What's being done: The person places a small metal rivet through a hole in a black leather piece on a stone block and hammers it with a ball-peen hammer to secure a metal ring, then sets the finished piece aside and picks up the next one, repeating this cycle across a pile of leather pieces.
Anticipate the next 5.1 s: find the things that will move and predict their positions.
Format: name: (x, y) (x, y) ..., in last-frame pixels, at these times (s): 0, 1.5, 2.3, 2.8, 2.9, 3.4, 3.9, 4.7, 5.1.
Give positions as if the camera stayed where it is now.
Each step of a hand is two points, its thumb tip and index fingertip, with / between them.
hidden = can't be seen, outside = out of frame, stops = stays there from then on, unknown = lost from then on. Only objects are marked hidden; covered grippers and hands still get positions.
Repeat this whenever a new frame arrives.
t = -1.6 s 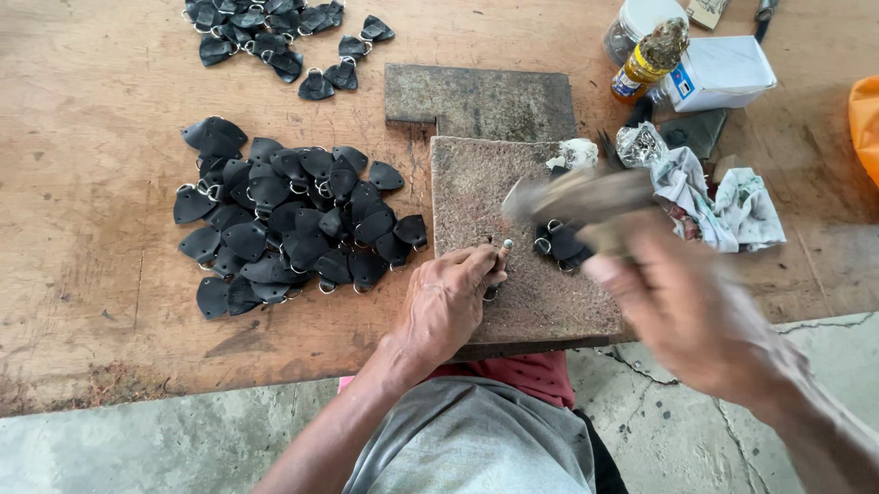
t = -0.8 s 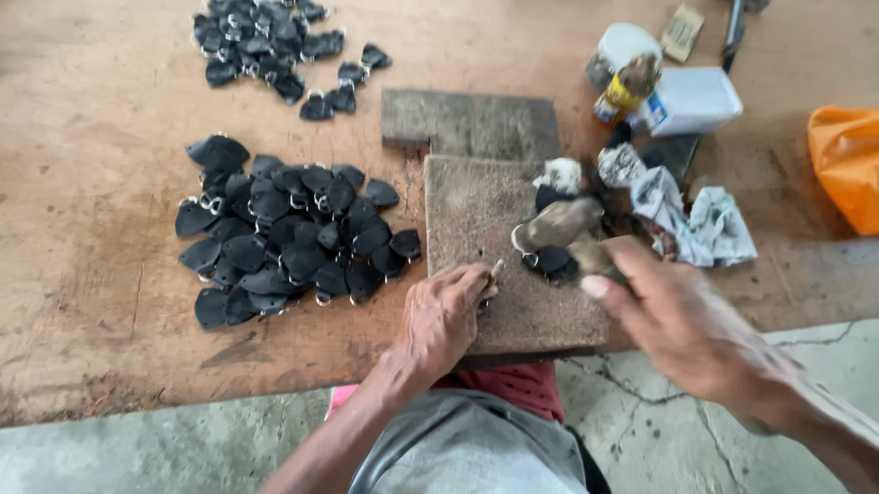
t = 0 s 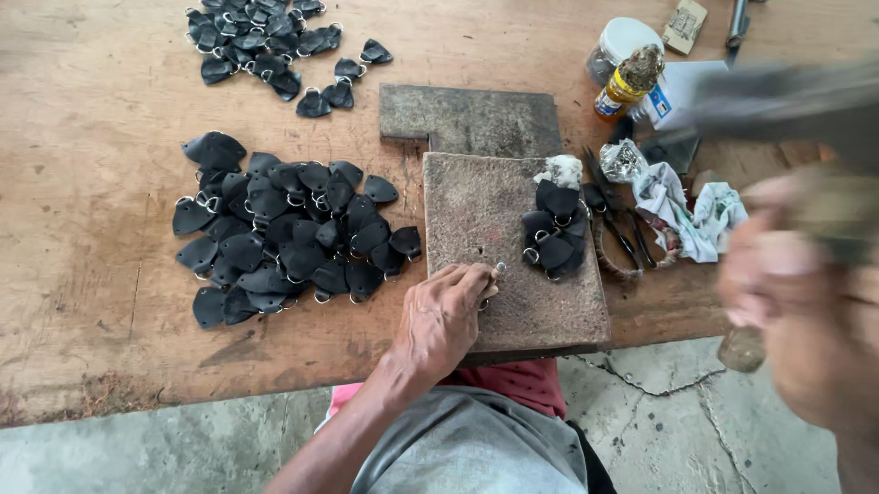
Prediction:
ball-peen hammer: (824, 206) (545, 256) stops
metal rivet-setting punch: (496, 274) (491, 284) (489, 293) (369, 232) (367, 211) (568, 139) (558, 157) (398, 263) (456, 252)
black leather piece with metal ring: (483, 302) (500, 314) (496, 307) (385, 260) (410, 238) hidden hidden hidden (401, 270)
black leather piece with metal ring: hidden hidden hidden (544, 224) (545, 226) (542, 221) (538, 220) (485, 285) (487, 283)
left hand: (476, 291)/(488, 276) (494, 303)/(490, 293) (494, 326)/(479, 292) (414, 266)/(380, 235) (420, 254)/(403, 241) (567, 166)/(567, 162) (544, 155)/(573, 158) (421, 278)/(416, 263) (468, 283)/(457, 266)
right hand: (779, 247)/(752, 208) (482, 326)/(498, 295) (503, 328)/(499, 289) (530, 246)/(538, 218) (531, 246)/(543, 224) (531, 242)/(534, 223) (540, 244)/(530, 217) (480, 284)/(466, 267) (496, 271)/(481, 263)

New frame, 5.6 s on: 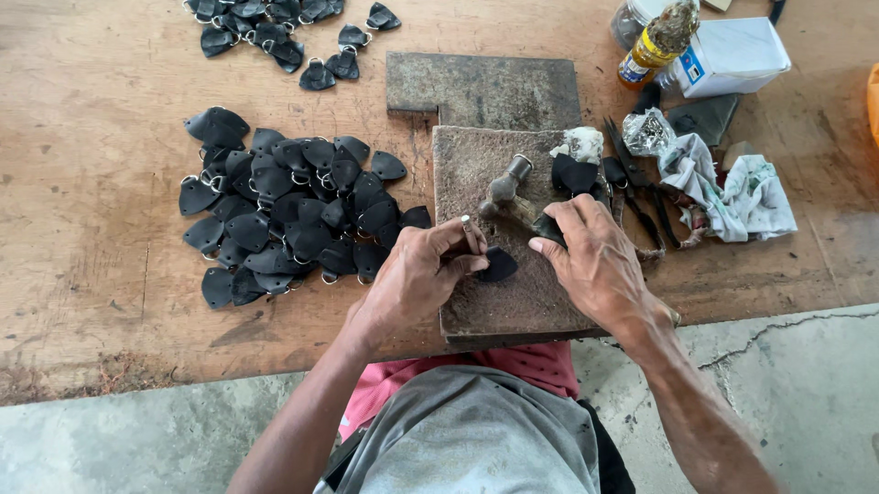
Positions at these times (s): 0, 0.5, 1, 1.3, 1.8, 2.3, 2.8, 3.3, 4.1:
ball-peen hammer: (556, 235) (662, 233) (755, 278) (801, 314) (580, 250) (609, 249) stops
metal rivet-setting punch: (472, 239) (488, 252) (491, 260) (497, 265) (440, 222) (421, 236) (426, 248) (452, 271) (447, 267)
left hand: (485, 260)/(478, 247) (492, 268)/(484, 261) (494, 271)/(488, 262) (485, 276)/(491, 263) (456, 235)/(449, 226) (442, 251)/(435, 243) (448, 264)/(437, 260) (468, 298)/(462, 287) (477, 280)/(464, 272)
right hand: (530, 246)/(548, 213) (649, 261)/(635, 240) (747, 321)/(709, 306) (721, 329)/(687, 346) (566, 264)/(579, 249) (496, 267)/(477, 244) (502, 273)/(484, 261) (480, 295)/(471, 268) (484, 262)/(460, 255)

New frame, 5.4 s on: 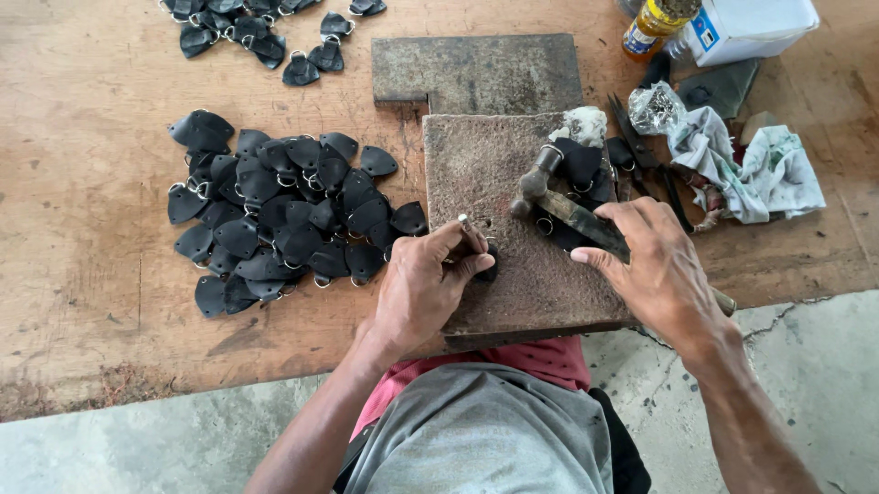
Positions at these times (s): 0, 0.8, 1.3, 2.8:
ball-peen hammer: (602, 231) (661, 223) (868, 330) (591, 203)
metal rivet-setting punch: (472, 237) (481, 245) (506, 260) (418, 267)
left hand: (490, 260)/(476, 250) (491, 262)/(482, 256) (499, 270)/(499, 261) (438, 287)/(439, 280)
right hand: (575, 258)/(603, 208) (635, 243)/(634, 221) (857, 318)/(832, 321) (508, 295)/(518, 252)

